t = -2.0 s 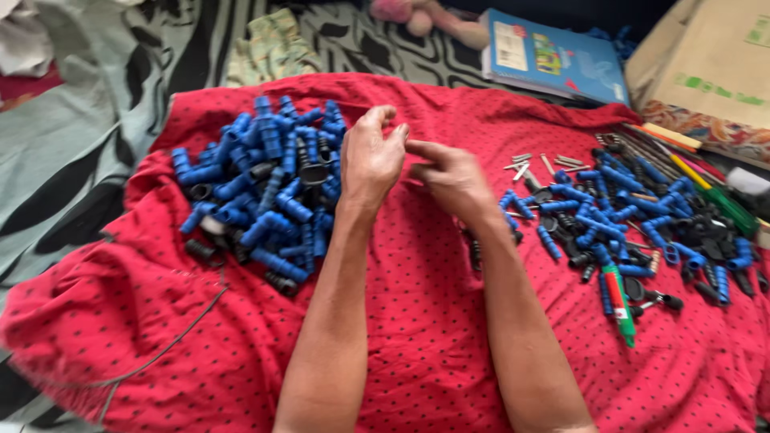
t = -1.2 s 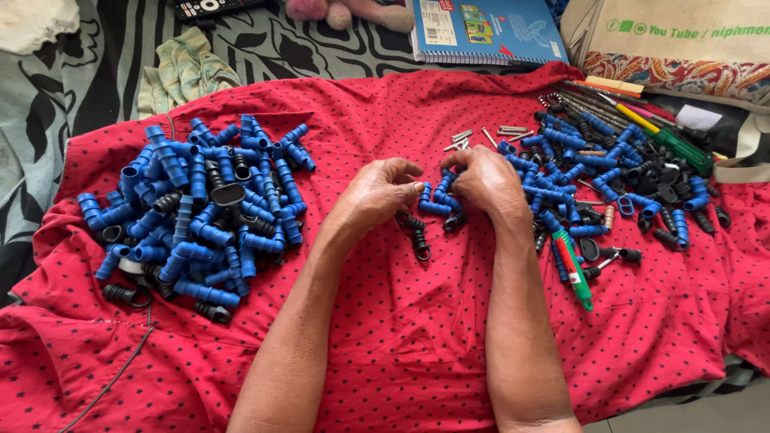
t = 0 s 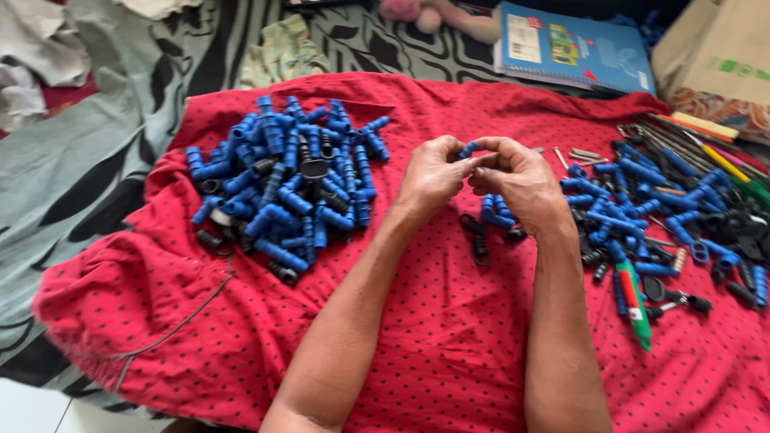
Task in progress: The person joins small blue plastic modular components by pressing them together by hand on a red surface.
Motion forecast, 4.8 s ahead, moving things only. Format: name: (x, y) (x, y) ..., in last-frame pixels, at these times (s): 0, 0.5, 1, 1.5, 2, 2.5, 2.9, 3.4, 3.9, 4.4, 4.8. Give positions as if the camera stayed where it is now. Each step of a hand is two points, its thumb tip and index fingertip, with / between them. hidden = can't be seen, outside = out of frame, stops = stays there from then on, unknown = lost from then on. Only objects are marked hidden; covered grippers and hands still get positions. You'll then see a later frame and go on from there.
blue ribbed elbow connector: (467, 150) (410, 142) hidden hidden hidden hidden hidden hidden hidden hidden hidden
blue ribbed elbow connector: hidden hidden hidden (499, 197) (476, 170) (471, 146) (464, 158) (472, 158) hidden hidden hidden
left hand: (475, 159)/(468, 160) (407, 148)/(404, 138) (365, 106)/(361, 91) (469, 203)/(463, 180) (483, 190)/(478, 168) (467, 150)/(469, 145) (470, 161)/(471, 155) (474, 154)/(473, 150) (425, 136)/(431, 119) (371, 110)/(360, 99) (427, 139)/(427, 138)
right hand: (473, 170)/(468, 149) (416, 173)/(413, 133) (429, 172)/(420, 150) (496, 198)/(500, 183) (484, 160)/(483, 161) (477, 148)/(473, 137) (476, 140)/(484, 147) (485, 139)/(481, 137) (444, 143)/(435, 136) (381, 141)/(375, 135) (492, 178)/(493, 176)

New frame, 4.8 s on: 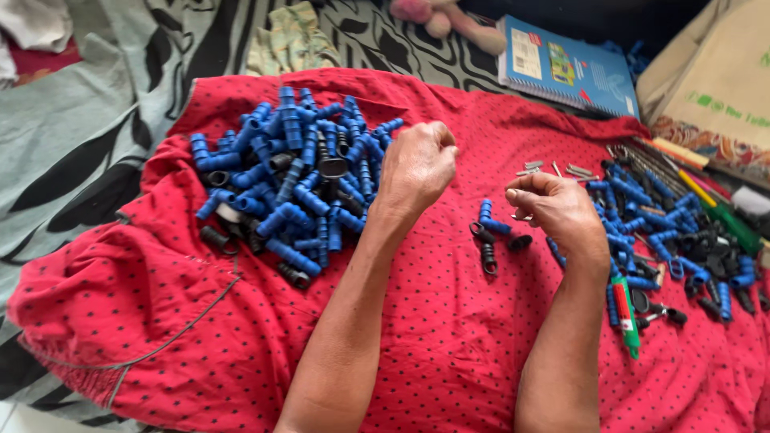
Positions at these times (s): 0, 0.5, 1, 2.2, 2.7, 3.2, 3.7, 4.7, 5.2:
blue ribbed elbow connector: (488, 220) (483, 209) (485, 164) (490, 164) (507, 153) (497, 164) (471, 157) (442, 142) hidden
left hand: (447, 148)/(446, 147) (482, 191)/(476, 183) (477, 169)/(474, 156) (489, 146)/(481, 144) (491, 146)/(492, 142) (492, 166)/(495, 155) (479, 154)/(475, 148) (450, 141)/(440, 136) (407, 111)/(396, 112)
right hand: (506, 191)/(506, 189) (472, 191)/(474, 185) (489, 165)/(486, 147) (509, 149)/(499, 145) (530, 150)/(512, 145) (507, 149)/(492, 153) (496, 156)/(480, 152) (456, 146)/(448, 131) (432, 135)/(421, 130)

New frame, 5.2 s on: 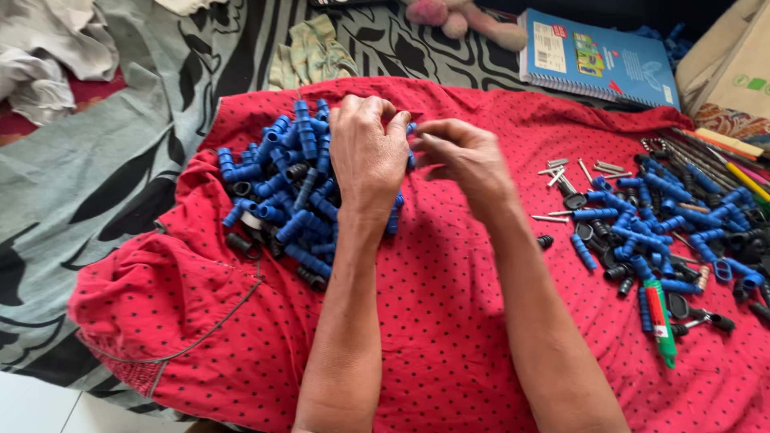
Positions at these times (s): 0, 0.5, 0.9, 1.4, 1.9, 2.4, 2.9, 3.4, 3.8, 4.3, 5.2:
small black plastic fitting: (545, 242) (545, 242) (526, 194) (510, 167) (513, 166) (521, 173) (512, 163) (510, 172) hidden hidden hidden
left hand: (399, 113)/(389, 114) (471, 165)/(464, 161) (497, 188)/(489, 177) (492, 163)/(493, 162) (491, 161)/(493, 158) (494, 162)/(493, 171) (481, 158)/(485, 159) (488, 161)/(493, 161) (484, 177)/(473, 175) (488, 168)/(481, 170) (378, 101)/(361, 84)
right hand: (428, 135)/(417, 130) (545, 220)/(541, 217) (504, 188)/(507, 190) (506, 170)/(501, 161) (508, 161)/(497, 155) (510, 168)/(509, 161) (502, 163)/(503, 156) (492, 173)/(488, 168) (480, 234)/(478, 222) (484, 167)/(475, 170) (392, 137)/(386, 103)

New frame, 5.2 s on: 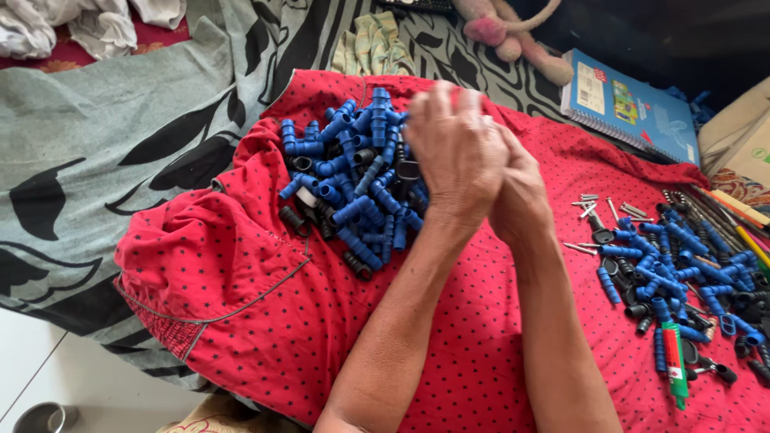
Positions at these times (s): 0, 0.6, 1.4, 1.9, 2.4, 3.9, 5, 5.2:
black ribbed fitting with loop: hidden (539, 167) (541, 175) (484, 157) (428, 139) (428, 139) hidden hidden
black ribbed fitting with loop: (535, 285) (535, 285) (535, 285) (535, 285) (510, 221) (532, 195) hidden hidden
blue ribbed elbow connector: hidden hidden hidden hidden hidden hidden (599, 223) (576, 229)
blue ribbed connector: hidden hidden hidden hidden hidden hidden (588, 252) (566, 261)
left hand: (478, 114)/(467, 95) (538, 174)/(543, 161) (544, 169)/(548, 164) (468, 128)/(479, 116) (520, 162)/(517, 156) (538, 186)/(541, 180) (450, 124)/(454, 117) (490, 139)/(488, 137)
right hand: (477, 151)/(475, 117) (569, 164)/(550, 162) (548, 177)/(548, 174) (533, 262)/(543, 268) (515, 213)/(506, 209) (553, 175)/(541, 178) (600, 229)/(603, 224) (580, 218)/(574, 210)

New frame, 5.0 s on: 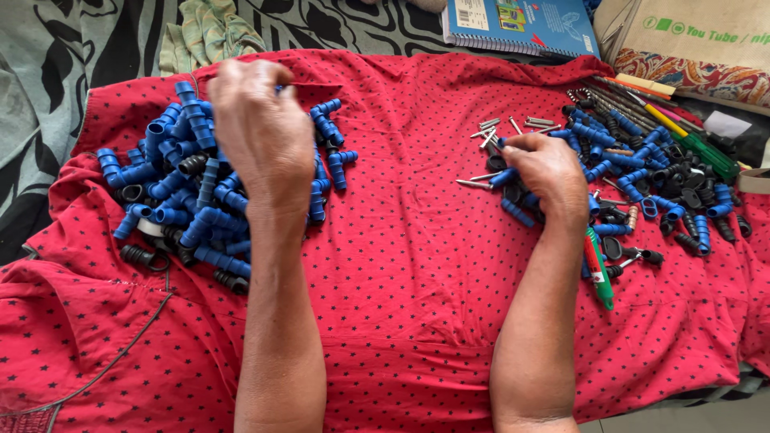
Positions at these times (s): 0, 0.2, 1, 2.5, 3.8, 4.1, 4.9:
blue ribbed elbow connector: (505, 144) (478, 160) (468, 145) (396, 121) hidden hidden hidden
blue ribbed connector: (503, 178) (477, 196) (473, 222) stops
left hand: (284, 91)/(283, 81) (334, 95)/(330, 94) (406, 139)/(403, 136) (418, 121)/(410, 117) (294, 72)/(254, 36) (395, 140)/(392, 142) (425, 169)/(408, 149)
right hand: (506, 151)/(511, 143) (476, 148)/(471, 140) (456, 155)/(450, 125) (429, 113)/(419, 118) (407, 111)/(399, 101) (465, 132)/(458, 128) (440, 160)/(438, 147)

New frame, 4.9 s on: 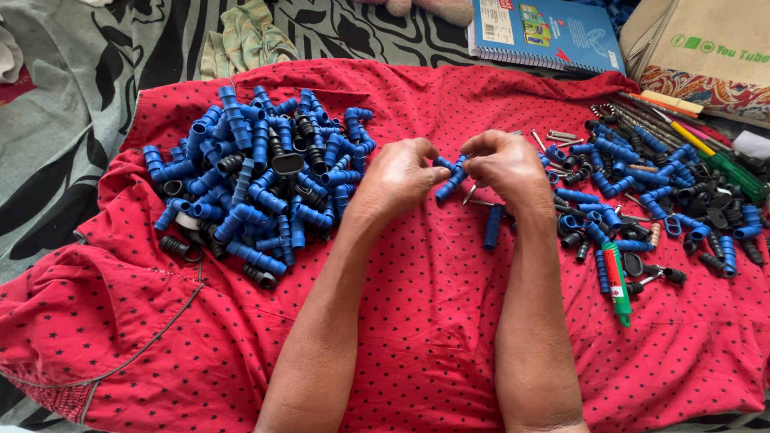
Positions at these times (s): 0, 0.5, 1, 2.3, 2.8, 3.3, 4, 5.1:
blue ribbed elbow connector: (450, 184) (458, 186) (455, 172) (467, 137) (467, 134) (445, 135) (341, 96) hidden
blue ribbed elbow connector: (448, 165) (448, 165) (448, 165) (448, 165) (448, 165) (448, 165) hidden (434, 155)
left hand: (449, 173)/(432, 153) (454, 190)/(441, 176) (457, 184)/(442, 185) (449, 132)/(449, 128) (448, 130)/(448, 125) (440, 123)/(438, 116) (372, 90)/(359, 82) (414, 142)/(410, 122)
right hand: (463, 165)/(461, 153) (451, 179)/(459, 173) (456, 159)/(453, 157) (477, 128)/(470, 135) (474, 121)/(465, 120) (451, 142)/(444, 122) (386, 154)/(382, 138) (434, 170)/(435, 157)

